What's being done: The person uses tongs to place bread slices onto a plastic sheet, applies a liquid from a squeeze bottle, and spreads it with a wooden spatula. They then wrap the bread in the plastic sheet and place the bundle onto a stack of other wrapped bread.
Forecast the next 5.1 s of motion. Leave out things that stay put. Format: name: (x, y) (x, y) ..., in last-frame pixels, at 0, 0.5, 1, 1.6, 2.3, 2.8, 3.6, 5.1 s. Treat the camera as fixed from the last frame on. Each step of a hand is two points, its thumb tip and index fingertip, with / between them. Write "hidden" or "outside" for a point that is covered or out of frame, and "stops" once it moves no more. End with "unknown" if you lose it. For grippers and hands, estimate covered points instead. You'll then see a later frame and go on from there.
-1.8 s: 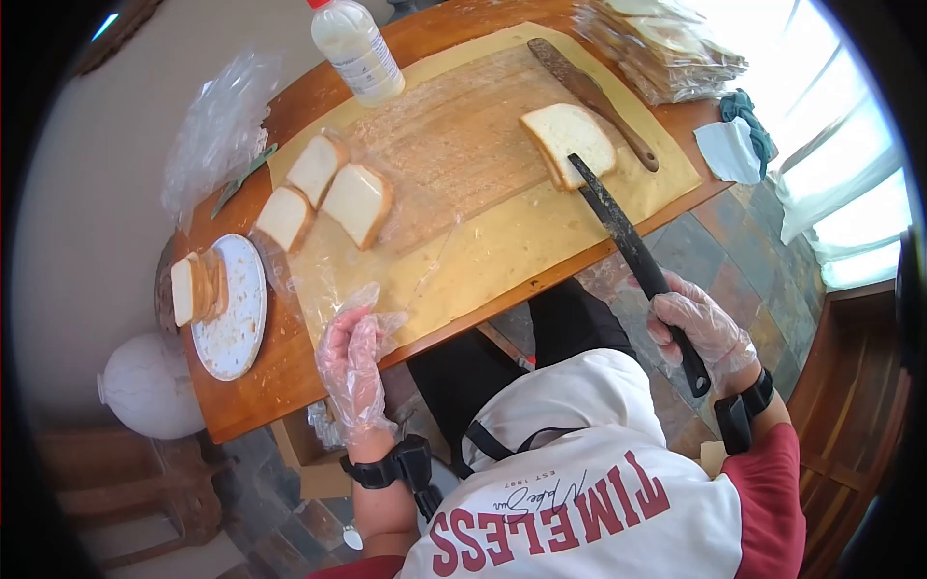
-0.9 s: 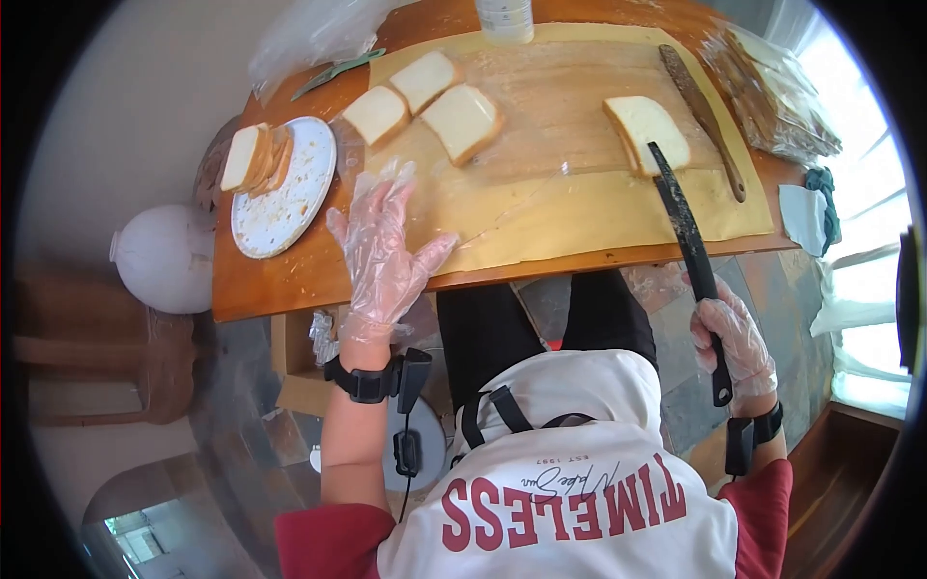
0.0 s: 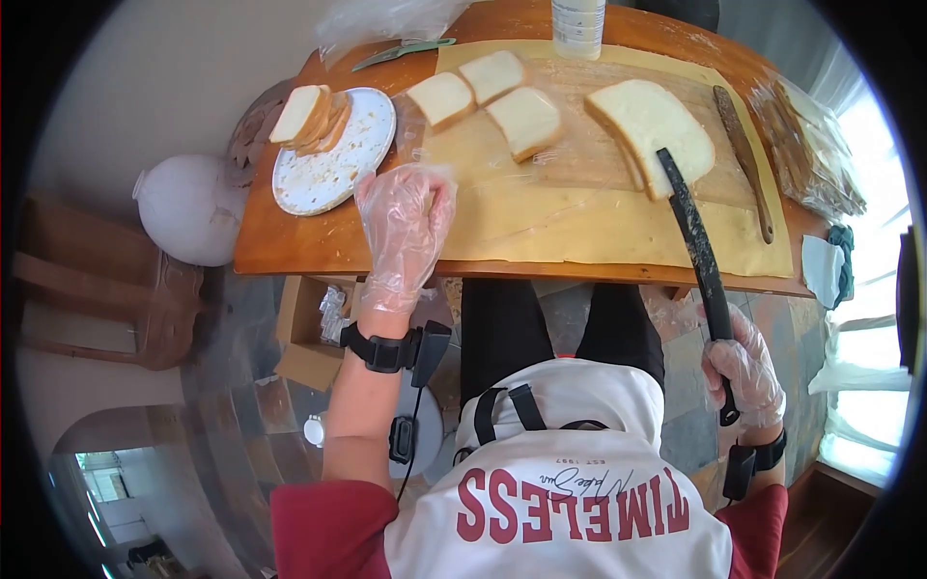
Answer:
black tongs: (705, 272) (615, 290) (642, 272) (537, 279) (518, 293) (557, 285) (579, 295) (781, 223)
white bread sandwich: (650, 135) (512, 194) (536, 162) (455, 153) (436, 180) (456, 163) stops
clear plastic bag of sandwiches: (485, 138) (481, 135) (470, 135) (467, 126) (457, 133) (468, 129) (467, 128) (481, 123)
left hand: (445, 189)/(443, 190) (431, 171)/(427, 172) (423, 189)/(423, 182) (446, 195)/(443, 188) (430, 204)/(428, 199) (437, 209)/(433, 203) (438, 211)/(436, 203) (459, 230)/(464, 216)
right hand: (715, 347)/(696, 319) (644, 350)/(621, 329) (658, 345)/(630, 320) (521, 300)/(508, 296) (523, 322)/(497, 320) (554, 319)/(538, 314) (569, 325)/(556, 321) (782, 260)/(778, 251)

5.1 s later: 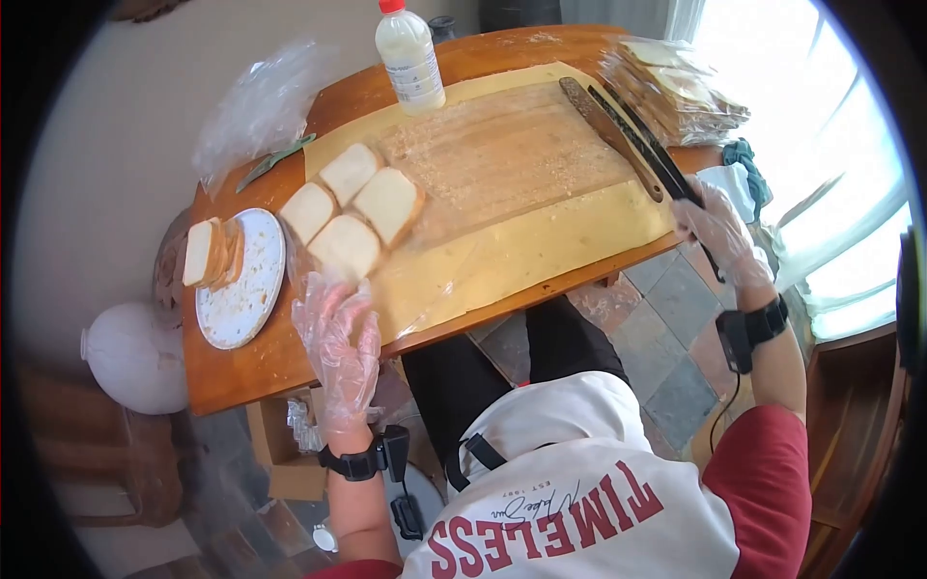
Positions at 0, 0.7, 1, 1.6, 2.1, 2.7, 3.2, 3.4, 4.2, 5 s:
black tongs: (669, 174) (611, 109) (643, 143) stops
white bread sandwich: (345, 248) (345, 248) (345, 248) (345, 248) (353, 264) (351, 235) (411, 43) outside hidden hidden
clear plastic bag of sandwiches: (348, 217) (347, 224) (342, 226) (340, 223) (344, 229) (353, 205) (280, 171) (453, 32) (691, 66) (670, 56)
left hand: (364, 321)/(362, 308) (325, 332)/(325, 324) (313, 346)/(313, 303) (342, 348)/(345, 331) (318, 316)/(295, 292) (313, 297)/(319, 256) (233, 241)/(210, 206) (245, 264)/(212, 233) (331, 297)/(314, 269) (327, 320)/(315, 297)
right hand: (677, 210)/(671, 204) (603, 141)/(590, 121) (483, 206)/(434, 197) (435, 216)/(430, 207) (428, 203)/(432, 204) (389, 204)/(384, 149) (339, 147)/(332, 132) outside (708, 88)/(707, 88) (736, 102)/(734, 95)

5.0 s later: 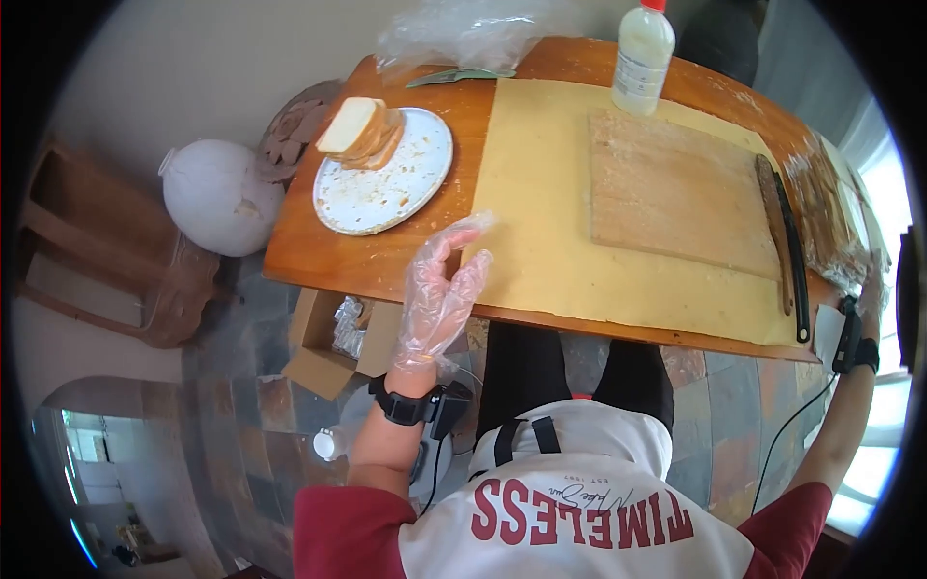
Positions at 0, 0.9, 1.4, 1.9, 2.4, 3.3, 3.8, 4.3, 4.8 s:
clear printed plastic bag: hidden (476, 18) (478, 16) (463, 21) (498, 142) (551, 204) (558, 208) (563, 197) (567, 180)
left hand: (481, 261)/(478, 233) (497, 29)/(494, 14) outside (378, 58)/(387, 43) (456, 214)/(461, 209) (436, 247)/(474, 226) (529, 300)/(525, 241) (544, 290)/(554, 256) (526, 259)/(529, 255)
right hand: (873, 262)/(873, 254) (853, 337)/(849, 332) (841, 348)/(838, 344) (828, 315)/(825, 308) (701, 247)/(687, 246) (609, 289)/(594, 299) (606, 292)/(591, 298) (602, 289)/(585, 294) (592, 285)/(590, 248)

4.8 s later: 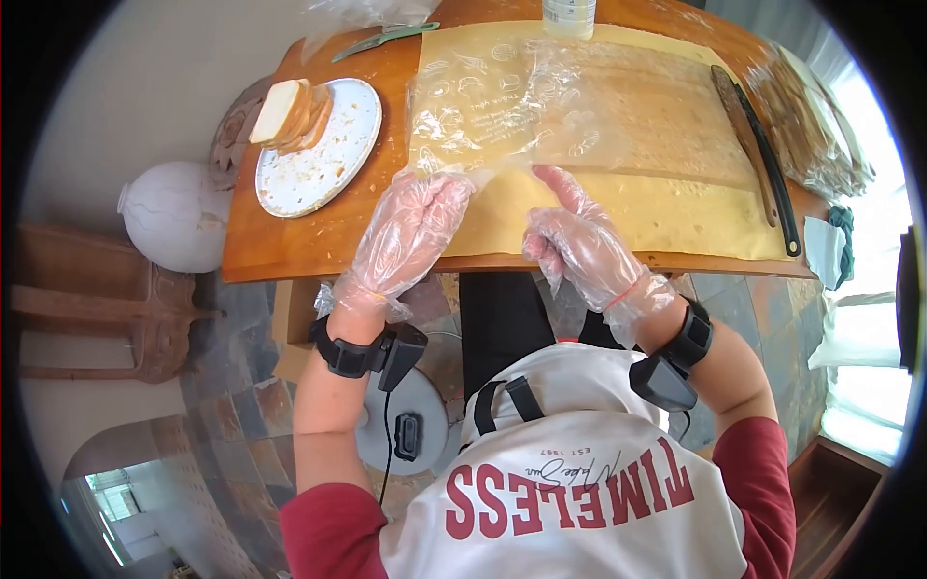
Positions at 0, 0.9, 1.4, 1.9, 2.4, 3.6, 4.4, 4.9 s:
black tongs: (773, 168) (773, 168) (773, 168) (773, 168) (773, 168) (771, 160) (422, 104) (343, 149)
clear printed plastic bag: (500, 113) (452, 61) (482, 128) (472, 113) (487, 113) stops
left hand: (461, 198)/(466, 194) (474, 143)/(514, 130) (439, 277)/(458, 268) (440, 212)/(444, 181) (444, 203)/(450, 184) (437, 207)/(441, 189) (438, 206)/(434, 187) (429, 203)/(422, 184)
right hand: (541, 214)/(537, 179) (496, 108)/(474, 46) (469, 221)/(460, 200) (484, 204)/(474, 188) (718, 162)/(718, 152) (768, 171)/(773, 165) (445, 118)/(455, 119) (326, 147)/(350, 165)

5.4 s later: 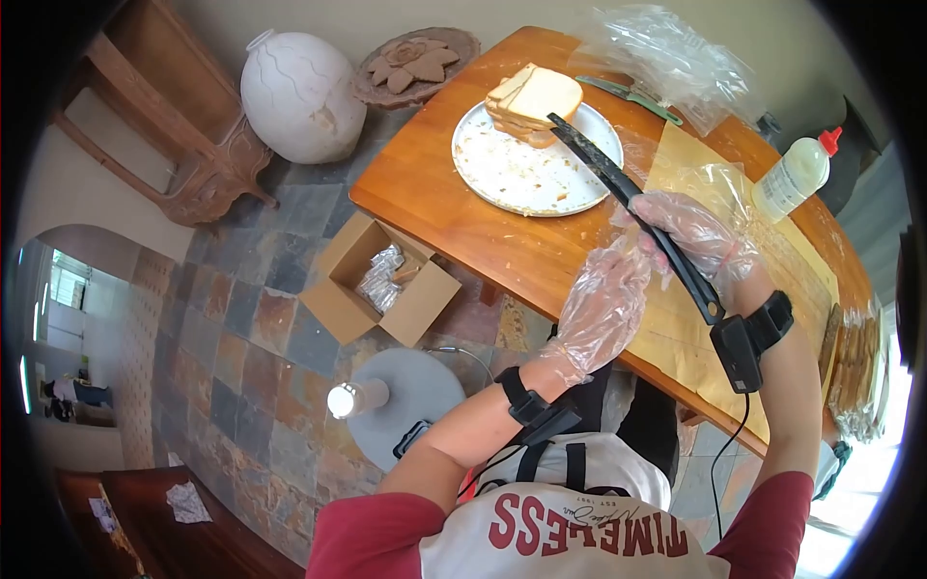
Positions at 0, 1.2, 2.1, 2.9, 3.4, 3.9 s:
black tongs: (642, 211) (833, 397) (837, 401) (828, 421) (829, 412) (836, 402)
white bread slice: (545, 96) (806, 305) (815, 309) (815, 309) (811, 306) (814, 301)
white bread slice: (524, 104) (779, 295) stops
right hand: (635, 198)/(629, 225) (829, 416)/(819, 420) (827, 422)/(836, 408) (813, 435)/(809, 438) (816, 432)/(820, 424) (822, 433)/(832, 416)

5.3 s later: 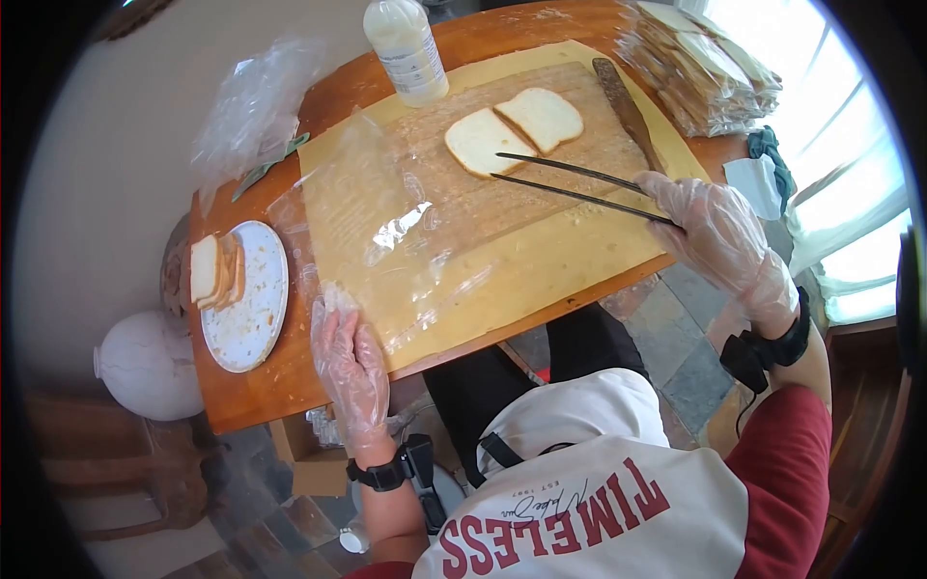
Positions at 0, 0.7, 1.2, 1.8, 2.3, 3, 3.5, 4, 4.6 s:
black tongs: (616, 194) (652, 121) (669, 124) stops
squeeze bottle with red cap: (406, 49) (406, 49) (406, 49) (404, 43) (428, 80) (455, 41) (420, 42) (432, 55) (420, 31)
wooden spatula: (634, 123) (634, 123) (634, 123) (644, 109) (626, 124) (634, 147) (619, 122) (617, 130) (650, 120)
left hand: (360, 336)/(353, 316) (370, 364)/(340, 320) (365, 149)/(331, 101) (438, 45)/(392, 24) (424, 83)/(440, 46) (471, 30)/(482, 33) (431, 33)/(446, 31) (428, 44)/(455, 28) (458, 42)/(426, 13)
right hand: (661, 223)/(646, 185) (680, 157)/(681, 131) (672, 136)/(678, 128) (674, 140)/(658, 116) (669, 170)/(646, 148) (665, 191)/(641, 169) (656, 158)/(640, 131) (665, 170)/(647, 141) (679, 153)/(672, 140)

